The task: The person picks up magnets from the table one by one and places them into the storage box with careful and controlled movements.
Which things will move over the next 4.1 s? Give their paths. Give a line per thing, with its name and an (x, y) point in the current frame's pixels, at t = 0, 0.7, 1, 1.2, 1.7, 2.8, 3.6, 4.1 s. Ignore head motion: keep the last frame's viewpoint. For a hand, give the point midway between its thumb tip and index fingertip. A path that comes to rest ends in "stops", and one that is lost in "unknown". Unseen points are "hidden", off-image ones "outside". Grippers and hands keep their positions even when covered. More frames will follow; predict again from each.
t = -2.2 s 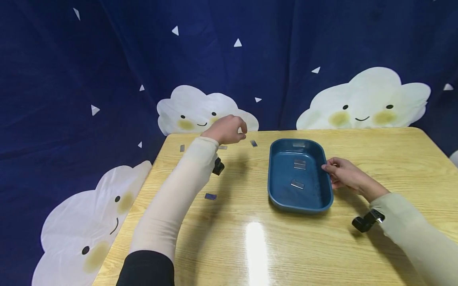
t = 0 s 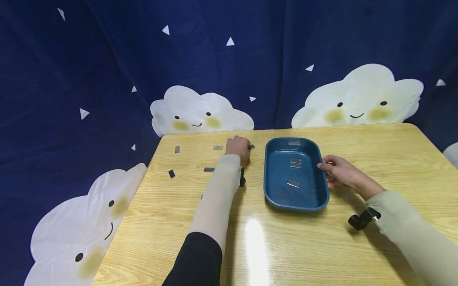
left hand: (252, 149) (252, 150) (251, 150) (252, 149) (251, 148) (251, 151) (252, 147) (251, 139)

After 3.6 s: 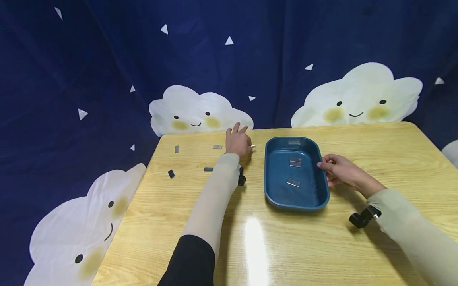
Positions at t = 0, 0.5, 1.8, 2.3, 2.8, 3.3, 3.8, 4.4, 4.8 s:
small rectangular metal magnet: (253, 146) (251, 137) (253, 130) (272, 135) (297, 142) (301, 152) (302, 160) (301, 166) (300, 168)
left hand: (252, 147) (250, 139) (252, 133) (271, 137) (295, 141) (299, 152) (298, 161) (299, 167) (298, 168)

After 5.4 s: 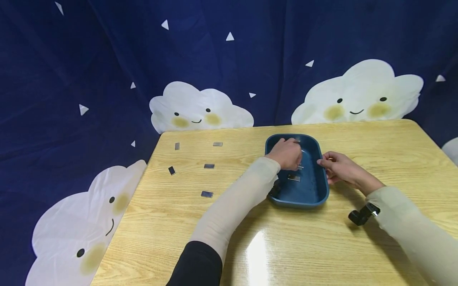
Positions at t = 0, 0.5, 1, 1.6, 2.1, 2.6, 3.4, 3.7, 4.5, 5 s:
small rectangular metal magnet: (300, 167) (295, 173) (293, 173) (293, 175) (291, 175) (287, 176) stops
left hand: (298, 167) (297, 168) (297, 167) (297, 169) (297, 169) (299, 166) (280, 149) (261, 145) (218, 158) (206, 171)

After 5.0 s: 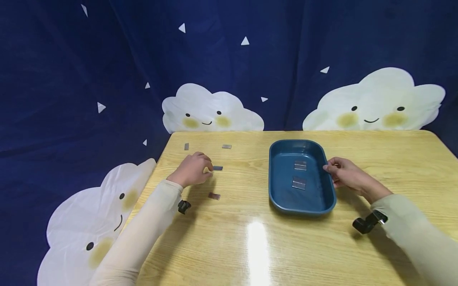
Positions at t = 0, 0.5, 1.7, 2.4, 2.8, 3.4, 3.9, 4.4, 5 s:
small rectangular metal magnet: (214, 196) (214, 196) (216, 194) (219, 188) (232, 172) (266, 155) (289, 159) (304, 158) (303, 165)
left hand: (215, 173) (212, 187) (215, 196) (220, 190) (233, 173) (265, 158) (288, 159) (301, 159) (300, 164)

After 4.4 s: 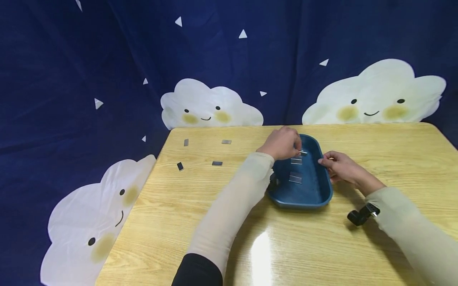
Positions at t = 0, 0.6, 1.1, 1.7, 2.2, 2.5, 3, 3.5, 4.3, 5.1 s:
small rectangular metal magnet: (303, 153) (302, 159) (301, 160) (298, 167) (298, 170) (299, 163) stops
left hand: (300, 153) (299, 159) (296, 160) (293, 166) (295, 166) (295, 164) (294, 165) (294, 159) (257, 133) (205, 139)

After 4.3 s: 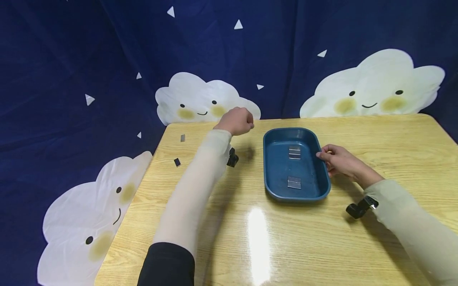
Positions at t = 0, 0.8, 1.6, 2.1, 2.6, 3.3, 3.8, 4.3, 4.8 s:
left hand: (254, 128) (202, 135) (176, 145) (178, 159) (174, 160) (171, 162) (172, 162) (175, 160) (180, 154)

